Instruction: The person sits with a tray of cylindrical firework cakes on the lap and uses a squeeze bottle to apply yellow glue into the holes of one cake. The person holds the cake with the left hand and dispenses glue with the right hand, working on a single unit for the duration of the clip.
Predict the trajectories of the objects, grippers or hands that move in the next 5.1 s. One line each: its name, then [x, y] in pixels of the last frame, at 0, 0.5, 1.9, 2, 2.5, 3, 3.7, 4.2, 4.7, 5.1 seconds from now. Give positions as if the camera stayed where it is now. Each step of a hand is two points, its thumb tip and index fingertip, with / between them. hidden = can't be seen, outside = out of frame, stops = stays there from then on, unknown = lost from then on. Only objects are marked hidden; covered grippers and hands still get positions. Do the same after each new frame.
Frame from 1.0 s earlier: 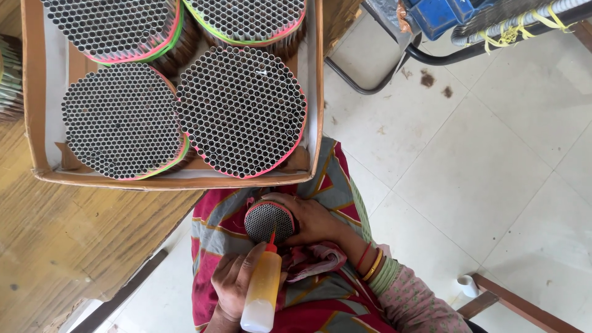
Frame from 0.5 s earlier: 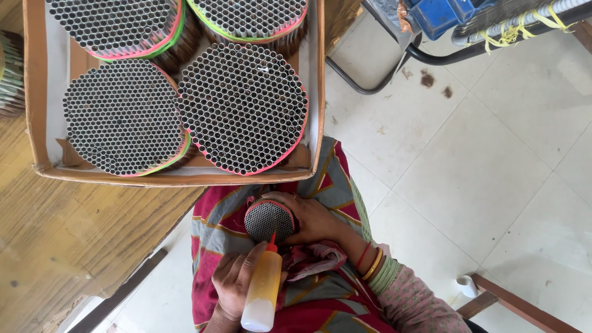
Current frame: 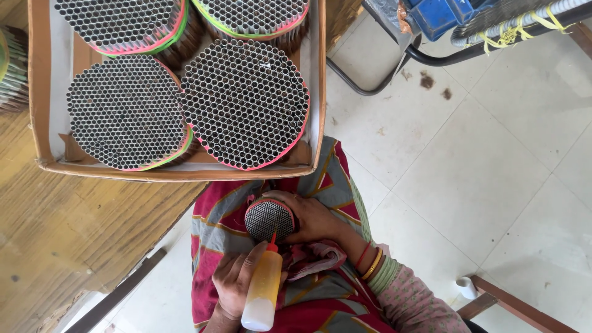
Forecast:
left hand: [284, 269]/[262, 242] [285, 270]/[262, 241] [284, 276]/[262, 247] [285, 277]/[263, 248] [285, 277]/[264, 248] [287, 277]/[264, 249] [286, 278]/[264, 250] [285, 279]/[263, 251] [288, 282]/[266, 252] [279, 272]/[257, 243]

